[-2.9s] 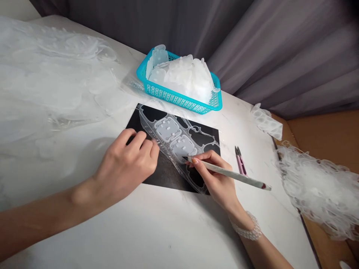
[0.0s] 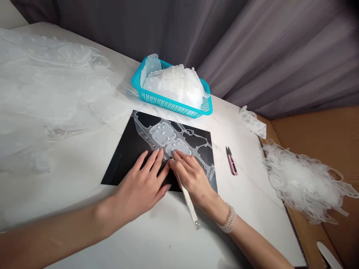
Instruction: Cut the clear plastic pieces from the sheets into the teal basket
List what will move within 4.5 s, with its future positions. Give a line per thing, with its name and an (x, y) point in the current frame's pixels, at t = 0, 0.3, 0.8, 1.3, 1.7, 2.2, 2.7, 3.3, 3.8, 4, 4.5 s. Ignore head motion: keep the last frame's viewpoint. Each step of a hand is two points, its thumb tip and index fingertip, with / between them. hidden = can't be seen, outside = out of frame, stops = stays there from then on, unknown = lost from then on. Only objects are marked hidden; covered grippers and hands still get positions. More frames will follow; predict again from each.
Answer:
craft knife with white wrapped handle: (187, 197) (218, 156) (261, 149) (226, 184) (210, 195) (231, 193) (231, 198) (244, 193) (241, 199) (230, 191) (258, 127)
clear plastic sheet frame: (177, 137) (177, 148) (185, 152) stops
clear studded plastic piece: (179, 148) (180, 143) (217, 138) (165, 172) (164, 174) (167, 172) (168, 175) (180, 156) (171, 166) (171, 168) (221, 101)
left hand: (168, 181)/(167, 162) (168, 183)/(171, 159) (171, 178)/(175, 161) (177, 172)/(178, 175) (176, 176)/(172, 187) (180, 173)/(183, 167) (173, 165)/(180, 160) (166, 151)/(175, 161) (169, 166)/(178, 158) (170, 169)/(179, 160) (159, 145)/(162, 138)
right hand: (175, 169)/(167, 165) (194, 147)/(188, 144) (241, 138)/(241, 133) (211, 160)/(201, 166) (181, 166)/(198, 171) (202, 163)/(221, 174) (186, 171)/(210, 179) (199, 163)/(223, 173) (201, 164)/(222, 179) (190, 165)/(208, 173) (238, 102)/(246, 116)

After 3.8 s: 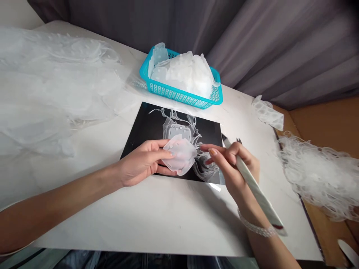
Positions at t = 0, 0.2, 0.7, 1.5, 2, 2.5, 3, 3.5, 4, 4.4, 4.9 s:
craft knife with white wrapped handle: (252, 185) (240, 178) (275, 112) (209, 169) (208, 158) (212, 160) (206, 163) (207, 154) (193, 161) (189, 177) (187, 178)
clear plastic sheet frame: (192, 133) (192, 133) (192, 133) (189, 142) (188, 142) (188, 143) (185, 141) (177, 130) (177, 127) (179, 129) (181, 132)
clear studded plastic piece: (180, 155) (180, 157) (234, 84) hidden hidden hidden hidden hidden hidden hidden hidden
clear studded plastic piece: (179, 132) (179, 132) (179, 132) (176, 133) (176, 135) (176, 135) (176, 135) (171, 135) stops
left hand: (178, 153)/(187, 147) (179, 156)/(188, 149) (168, 133)/(171, 128) (172, 165)/(174, 144) (172, 172)/(178, 152) (169, 170)/(175, 152) (168, 170)/(175, 155) (163, 162)/(167, 145) stops
right hand: (211, 151)/(232, 167) (200, 153)/(218, 161) (252, 86)/(261, 101) (200, 152)/(197, 151) (197, 141)/(197, 136) (203, 139)/(200, 141) (196, 143)/(193, 144) (187, 137)/(181, 130) (173, 144)/(168, 144) (173, 152)/(167, 155) (174, 153)/(166, 150)

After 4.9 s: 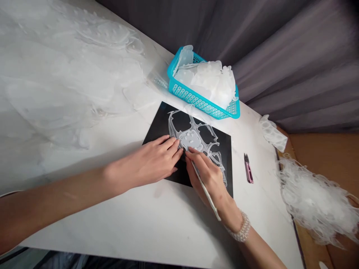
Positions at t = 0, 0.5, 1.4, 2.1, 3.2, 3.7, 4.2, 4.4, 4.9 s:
craft knife with white wrapped handle: (205, 189) (206, 186) (288, 150) (343, 197) (241, 137) (232, 147) (230, 147) stops
clear plastic sheet frame: (200, 140) (199, 138) (202, 150) (202, 146) stops
clear studded plastic piece: (191, 140) (191, 140) (237, 133) (193, 155) (193, 156) (194, 159) (191, 158) (192, 161) (192, 162)
left hand: (176, 166)/(182, 149) (178, 164)/(182, 148) (174, 166)/(182, 150) (203, 154)/(205, 153) (203, 151)/(200, 144) (196, 143)/(202, 141) (189, 127)/(188, 130) (200, 134)/(193, 137) (198, 143)/(191, 152)
right hand: (191, 160)/(183, 156) (192, 158)/(186, 156) (262, 137)/(259, 135) (351, 158)/(265, 157) (229, 138)/(223, 135) (208, 153)/(205, 157) (204, 157)/(202, 162) (204, 156)/(202, 162) (202, 157)/(201, 162)

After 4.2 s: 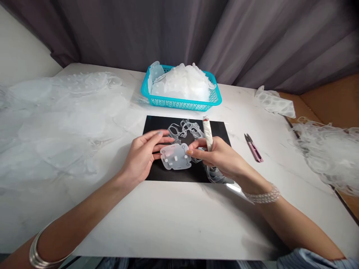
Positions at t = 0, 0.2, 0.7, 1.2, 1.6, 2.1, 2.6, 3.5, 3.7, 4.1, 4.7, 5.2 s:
craft knife with white wrapped handle: (208, 135) (208, 136) (207, 137) (209, 135) (210, 135) (210, 135) (209, 136) (211, 141) (210, 140) (211, 139) (215, 141) (223, 147)
left hand: (165, 130)/(169, 133) (173, 134)/(174, 137) (176, 141)/(175, 151) (176, 150)/(178, 140) (178, 147)/(174, 145) (173, 147)/(172, 152) (171, 138)/(168, 135) (173, 143)/(166, 135) (171, 143)/(168, 135) (172, 141)/(167, 132) (174, 151)/(178, 148) (177, 156)/(180, 161)
right hand: (187, 152)/(190, 156) (186, 151)/(190, 156) (185, 152)/(189, 157) (187, 154)/(191, 156) (187, 153)/(191, 155) (187, 153)/(191, 156) (187, 152)/(190, 156) (186, 152)/(189, 157) (185, 151)/(189, 156) (186, 151)/(189, 157) (187, 150)/(189, 150) (181, 157)/(182, 159)

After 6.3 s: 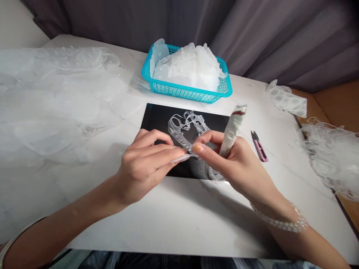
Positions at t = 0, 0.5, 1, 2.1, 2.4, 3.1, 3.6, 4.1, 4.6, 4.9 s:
craft knife with white wrapped handle: (232, 132) (234, 133) (227, 139) (217, 172) (231, 130) (225, 133) (214, 133) (207, 140) (224, 127) (220, 128)
clear studded plastic piece: (185, 157) (184, 158) (181, 157) (175, 156) (178, 157) (177, 158) (183, 160) (182, 161) (171, 146) (170, 145)
left hand: (182, 154)/(189, 159) (183, 155)/(190, 161) (182, 153)/(187, 161) (177, 150)/(184, 149) (178, 153)/(185, 153) (179, 154)/(187, 155) (183, 157)/(191, 162) (183, 158)/(192, 163) (172, 137)/(176, 126) (173, 132)/(163, 128)
right hand: (191, 146)/(198, 154) (192, 151)/(195, 159) (189, 154)/(192, 161) (199, 151)/(209, 163) (191, 144)/(194, 154) (189, 149)/(193, 160) (188, 156)/(196, 158) (183, 147)/(209, 161) (200, 129)/(199, 143) (195, 132)/(197, 145)

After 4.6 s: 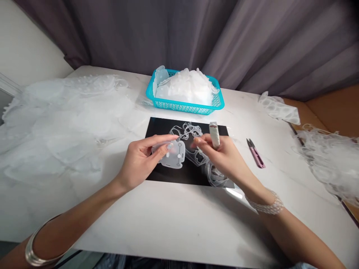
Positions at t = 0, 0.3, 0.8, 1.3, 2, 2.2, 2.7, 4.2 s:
craft knife with white wrapped handle: (215, 136) (211, 137) (206, 140) (206, 139) (212, 133) (218, 132) (221, 137) (262, 76)
clear studded plastic piece: (171, 153) (170, 153) (171, 151) (172, 154) (178, 145) (178, 142) (178, 148) (227, 87)
left hand: (171, 146)/(174, 137) (171, 142)/(164, 138) (173, 144)/(173, 145) (170, 141)/(172, 144) (165, 143)/(165, 130) (165, 141)/(166, 130) (169, 148)/(172, 133) (154, 131)/(158, 137)
right hand: (195, 138)/(195, 151) (190, 141)/(193, 153) (182, 151)/(183, 153) (183, 151)/(186, 160) (189, 144)/(195, 154) (190, 142)/(188, 144) (197, 147)/(188, 145) (235, 84)/(233, 88)

